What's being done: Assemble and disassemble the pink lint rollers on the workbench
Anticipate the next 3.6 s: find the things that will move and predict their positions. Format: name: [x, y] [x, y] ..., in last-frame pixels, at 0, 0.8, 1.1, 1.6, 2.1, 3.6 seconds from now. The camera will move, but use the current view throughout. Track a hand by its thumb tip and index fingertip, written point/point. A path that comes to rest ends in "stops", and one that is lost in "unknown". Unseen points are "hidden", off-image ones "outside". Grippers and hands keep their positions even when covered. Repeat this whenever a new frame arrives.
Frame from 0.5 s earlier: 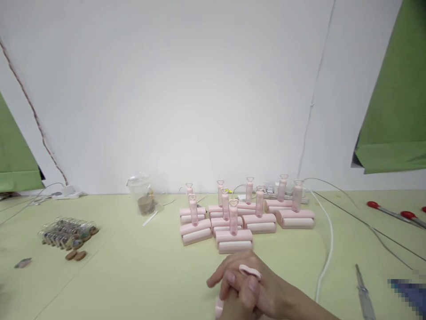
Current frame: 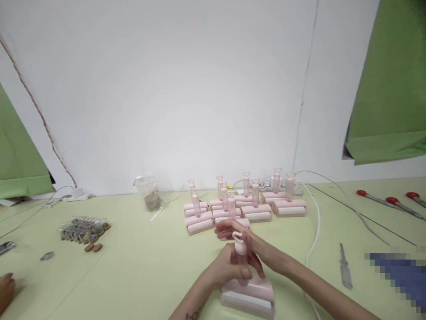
pink lint roller body: [247, 292] [200, 229] stops
white adhesive roll: [247, 305] [201, 237] stops
translucent pink handle tube: [242, 260] [197, 214] stops
pink handle cap with loop: [240, 240] [196, 203] stops
left hand: [255, 277]/[259, 270] [196, 242]/[192, 225] [171, 227]/[170, 226] [161, 230]/[167, 227] [161, 229]/[166, 227] unknown
right hand: [242, 232]/[218, 229] [257, 256]/[257, 262] [263, 247]/[260, 250] [275, 239]/[287, 248] stops

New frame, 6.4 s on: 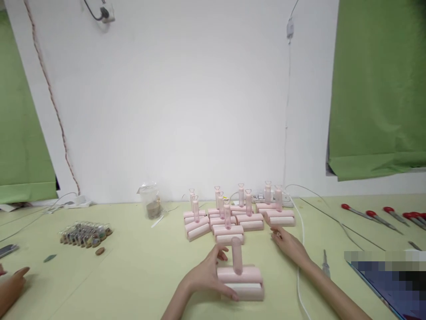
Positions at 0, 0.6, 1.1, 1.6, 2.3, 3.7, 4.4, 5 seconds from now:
pink lint roller body: [240, 277] [243, 224] [252, 262] [235, 261] [246, 275] [247, 274] [263, 278] [291, 250]
white adhesive roll: [242, 291] [244, 235] [243, 265] [225, 261] [239, 273] [240, 269] [235, 267] [208, 249]
translucent pink roller cover: [242, 294] [228, 262] stops
translucent pink handle tube: [237, 255] [264, 210] [273, 237] [277, 219] [286, 235] stops
clear-handled screwdriver: [326, 265] [326, 265] [326, 265] [326, 265] [318, 261] [264, 284] [258, 266] [259, 249]
left hand: [235, 303]/[230, 254] [224, 280]/[214, 248] [248, 240]/[252, 247] [229, 238]/[229, 240] [245, 258]/[241, 256] [252, 264]/[243, 263] [248, 259]/[237, 256] [215, 254]/[212, 241]
right hand: [272, 233]/[271, 229] [259, 210]/[255, 209] [257, 231]/[274, 251] [280, 210]/[277, 217] [326, 265]/[320, 256] [266, 284]/[261, 270] [254, 267]/[254, 260] [256, 244]/[252, 240]

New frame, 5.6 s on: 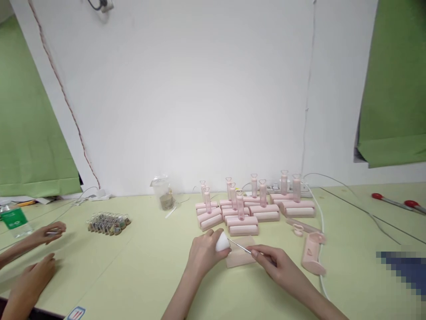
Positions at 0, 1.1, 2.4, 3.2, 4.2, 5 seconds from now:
pink lint roller body: [242, 224] [242, 224] [242, 224] [242, 224] [250, 248] [227, 258]
white adhesive roll: [221, 243] [237, 227] [240, 224] [240, 249] [191, 239] [191, 239]
white adhesive roll: [243, 229] [243, 229] [243, 229] [243, 229] [254, 254] [249, 265]
translucent pink roller cover: [240, 252] [240, 252] [240, 252] [242, 258] [193, 248] [193, 248]
translucent pink handle tube: [240, 208] [240, 208] [240, 208] [240, 208] [246, 234] [242, 237]
pink handle cap with loop: hidden hidden hidden [240, 198] [246, 225] hidden
clear-handled screwdriver: [252, 253] [282, 202] [274, 219] hidden [276, 237] [269, 267]
left hand: [226, 250]/[223, 233] [241, 232]/[238, 220] [245, 227]/[239, 215] [243, 261]/[239, 239] [253, 230]/[252, 236] [269, 267]/[266, 276]
right hand: [251, 251]/[242, 251] [267, 206]/[270, 206] [265, 218]/[265, 228] [267, 216]/[261, 222] [274, 237]/[269, 236] [272, 263]/[279, 273]

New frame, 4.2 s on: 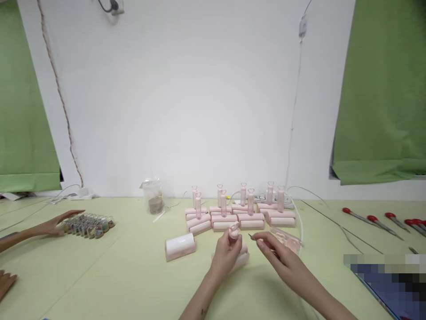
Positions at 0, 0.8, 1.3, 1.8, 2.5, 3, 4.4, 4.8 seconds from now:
pink lint roller body: [236, 255] [213, 263] [229, 267] [229, 267] [236, 243] [251, 270] [234, 259] [231, 256]
white adhesive roll: [240, 261] [233, 272] [228, 279] [230, 279] [226, 245] [239, 270] [230, 266] [226, 265]
translucent pink roller cover: hidden hidden [229, 284] [230, 284] [219, 266] [215, 259] stops
translucent pink handle tube: [233, 240] [229, 243] [227, 244] [229, 247] [254, 233] [269, 260] [332, 274] [332, 274]
pink handle cap with loop: [234, 231] hidden hidden hidden [319, 255] stops
clear-handled screwdriver: [261, 242] [254, 271] [309, 241] hidden hidden [266, 240] [248, 268] [254, 276]
left hand: [240, 236]/[239, 242] [253, 272]/[250, 281] [237, 234]/[236, 244] [218, 281]/[214, 251] [210, 238]/[211, 238] [245, 250]/[239, 253] [242, 269]/[238, 263] [236, 263]/[231, 260]
right hand: [259, 243]/[254, 242] [256, 268]/[261, 278] [307, 240]/[316, 248] [269, 241]/[268, 232] [250, 234]/[246, 230] [261, 238]/[270, 251] [249, 266]/[248, 271] [255, 273]/[261, 287]

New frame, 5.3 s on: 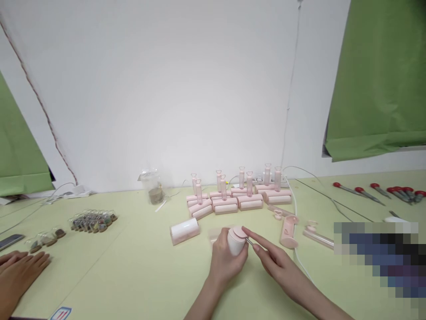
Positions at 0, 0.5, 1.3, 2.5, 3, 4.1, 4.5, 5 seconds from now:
pink lint roller body: [238, 236] [262, 238] [317, 236] [324, 241] stops
white adhesive roll: [234, 243] [248, 236] [237, 222] [212, 230] [211, 233] [239, 221] [232, 213] [228, 234]
translucent pink roller cover: [214, 236] [214, 236] [214, 236] [214, 236] [214, 236] [214, 236] [214, 236] [236, 246]
clear-handled screwdriver: [254, 246] [280, 228] [312, 211] [234, 231] [235, 236] [246, 215] [250, 208] [268, 204]
left hand: [245, 243]/[239, 238] [258, 221]/[249, 218] [249, 208]/[234, 208] [215, 234]/[212, 226] [214, 236]/[211, 228] [247, 231]/[245, 215] [240, 223]/[233, 205] [234, 242]/[232, 227]
right hand: [253, 245]/[242, 229] [264, 223]/[261, 211] [297, 212]/[309, 223] [236, 230]/[233, 242] [235, 234]/[233, 249] [244, 221]/[243, 227] [258, 202]/[252, 206] [284, 188]/[275, 197]

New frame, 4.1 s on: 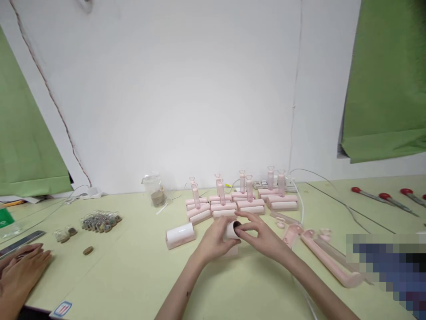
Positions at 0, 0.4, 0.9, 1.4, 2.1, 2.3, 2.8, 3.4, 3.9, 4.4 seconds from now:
pink lint roller with handle: [224, 208] [224, 208] [224, 208] [224, 208] [224, 208] [224, 208] [225, 266] [222, 277] [225, 287] [222, 285]
white adhesive roll: [231, 230] [225, 221] [221, 243] [221, 257] [177, 241] [167, 234] [162, 238] stops
translucent pink roller cover: [231, 250] [231, 250] [224, 258] [222, 268] [180, 248] [169, 241] [163, 245] stops
clear-handled screwdriver: [238, 224] [242, 216] [263, 213] [256, 216] [231, 210] [223, 188] [235, 229] [231, 226] [226, 229] hidden
left hand: [239, 241]/[238, 224] [233, 233]/[227, 212] [226, 252]/[226, 235] [233, 275]/[228, 237] [181, 248]/[181, 227] [174, 239]/[169, 217] [235, 240]/[238, 233] [231, 248]/[228, 254] [243, 261]/[228, 262] [239, 252]/[227, 258]
right hand: [237, 230]/[235, 236] [251, 211]/[245, 215] [280, 197]/[271, 206] [272, 200]/[263, 209] [223, 210]/[226, 214] [216, 191]/[222, 187] [227, 232]/[228, 227] [234, 218]/[229, 221] [219, 229]/[234, 236] [224, 227]/[236, 233]

